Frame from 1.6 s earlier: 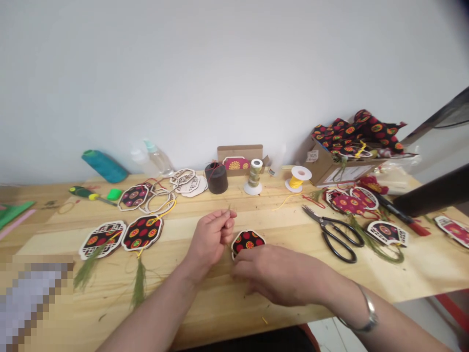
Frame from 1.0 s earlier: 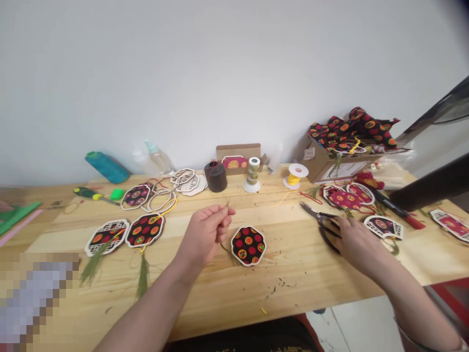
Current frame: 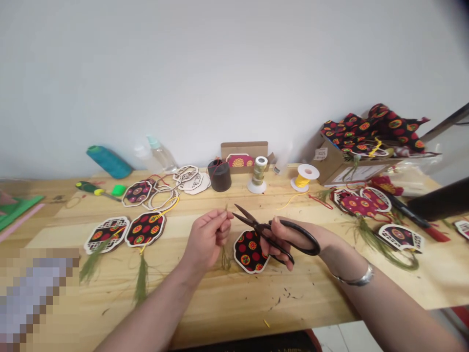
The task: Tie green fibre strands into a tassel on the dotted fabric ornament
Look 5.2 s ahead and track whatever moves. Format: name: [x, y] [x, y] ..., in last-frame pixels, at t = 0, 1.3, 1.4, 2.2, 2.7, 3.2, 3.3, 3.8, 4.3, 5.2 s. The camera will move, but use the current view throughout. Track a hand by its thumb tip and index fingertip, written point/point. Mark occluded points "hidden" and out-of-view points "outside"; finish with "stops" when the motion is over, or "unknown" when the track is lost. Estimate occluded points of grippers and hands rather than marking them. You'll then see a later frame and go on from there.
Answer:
black scissors: [271, 233] [275, 230] [274, 229] [295, 255] [339, 241] stops
bundle of green fibre strands: [224, 252] [228, 258] [228, 259] [224, 254] [225, 256] [224, 259] [223, 258] [224, 259] [223, 255] [228, 265]
left hand: [230, 215]/[232, 219] [247, 226]/[247, 234] [246, 225]/[247, 234] [230, 214]/[229, 217] [231, 215]/[231, 220] [232, 216]/[233, 222] [232, 215]/[233, 222] [232, 215]/[233, 222] [229, 214]/[229, 219] [245, 224]/[244, 235]
right hand: [273, 222]/[271, 258] [271, 230]/[272, 251] [269, 231]/[273, 250] [294, 286]/[303, 262] [338, 237]/[341, 239] [260, 219]/[261, 223] [261, 216]/[261, 221] [294, 96]/[299, 103] [293, 240]/[298, 260] [259, 208]/[254, 213]

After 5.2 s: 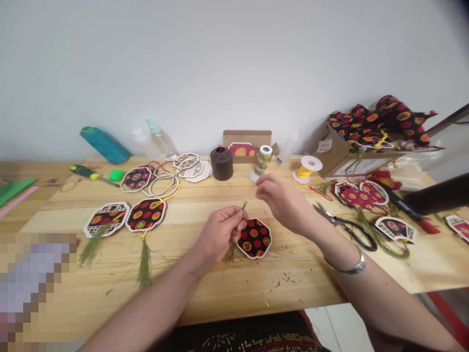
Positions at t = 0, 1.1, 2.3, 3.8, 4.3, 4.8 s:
right hand: [262, 195]/[257, 201] [248, 208]/[253, 209] [247, 213]/[244, 208] [248, 212]/[248, 212] [248, 207]/[252, 213] [248, 207]/[252, 212]

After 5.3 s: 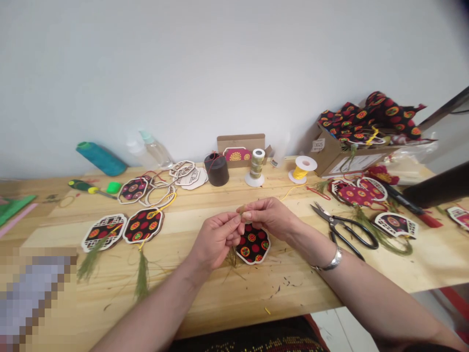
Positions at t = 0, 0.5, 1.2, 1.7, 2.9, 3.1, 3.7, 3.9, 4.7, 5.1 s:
bundle of green fibre strands: [234, 253] [233, 256] [250, 212] [258, 195] [236, 221] [235, 229] [235, 236] [234, 243] [226, 261] [225, 262]
left hand: [243, 218]/[245, 226] [247, 221]/[246, 232] [245, 221]/[250, 226] [231, 210]/[236, 203] [241, 216]/[245, 223] [239, 214]/[242, 219] stops
right hand: [243, 216]/[240, 215] [245, 220]/[240, 217] [252, 201]/[250, 206] [292, 170]/[298, 177] [247, 248]/[239, 258] [246, 259]/[235, 269] [243, 280]/[233, 288] [241, 283]/[232, 289] [244, 287]/[238, 289] [346, 235]/[345, 231]

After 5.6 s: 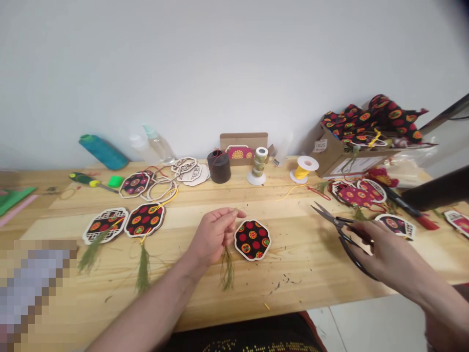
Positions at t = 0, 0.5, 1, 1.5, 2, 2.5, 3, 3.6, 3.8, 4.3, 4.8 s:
black scissors: [344, 231] [285, 221] [278, 225] [277, 224] [276, 224] [277, 224] [285, 273] [316, 213] [318, 210] stops
left hand: [241, 211]/[244, 216] [236, 207]/[238, 213] [245, 213]/[247, 219] [246, 215]/[249, 221] [245, 214]/[248, 221] [238, 209]/[240, 215] [232, 204]/[231, 207] [238, 207]/[242, 213] [238, 207]/[244, 208] [239, 207]/[245, 200] [231, 203]/[244, 198]
right hand: [343, 239]/[344, 230] [275, 232]/[293, 236] [267, 235]/[285, 240] [265, 234]/[285, 238] [265, 234]/[284, 238] [269, 239]/[286, 240] [288, 287]/[291, 270] [316, 209]/[317, 206] [270, 204]/[272, 214] [238, 216]/[233, 216] [239, 211]/[241, 219]

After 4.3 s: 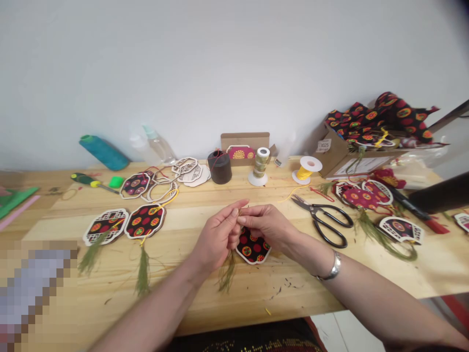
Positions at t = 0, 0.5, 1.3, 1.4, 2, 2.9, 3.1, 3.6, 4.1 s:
bundle of green fibre strands: [229, 262] [231, 264] [237, 261] [237, 262] [237, 263] [232, 255] stops
left hand: [240, 209]/[246, 201] [232, 205]/[245, 199] [247, 219]/[252, 216] [247, 218]/[253, 219] [251, 219]/[257, 222] [243, 212]/[245, 215] [243, 211]/[245, 213] [242, 210]/[246, 211] [241, 209]/[246, 209]
right hand: [238, 218]/[234, 218] [240, 214]/[242, 221] [246, 209]/[250, 214] [246, 209]/[250, 214] [244, 210]/[248, 215] [259, 209]/[260, 214] [257, 202]/[257, 209] [249, 223]/[248, 227] [250, 223]/[249, 226]

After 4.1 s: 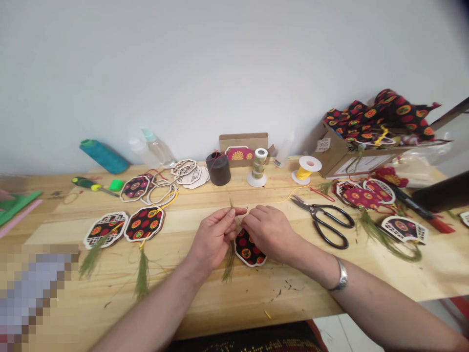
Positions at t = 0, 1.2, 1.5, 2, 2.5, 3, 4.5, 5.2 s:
bundle of green fibre strands: [232, 254] [220, 216] [219, 226] [216, 232] [232, 206] [240, 210] [241, 220] [248, 208]
left hand: [239, 211]/[244, 210] [228, 210]/[226, 214] [223, 206]/[220, 208] [208, 196]/[207, 201] [238, 212]/[241, 220] [244, 217]/[248, 225] [248, 224]/[251, 231] [244, 218]/[250, 222]
right hand: [249, 225]/[248, 228] [255, 157]/[251, 161] [276, 117]/[273, 123] [278, 170]/[270, 175] [238, 211]/[234, 204] [240, 213]/[242, 216] [243, 220]/[245, 220] [255, 198]/[257, 203]

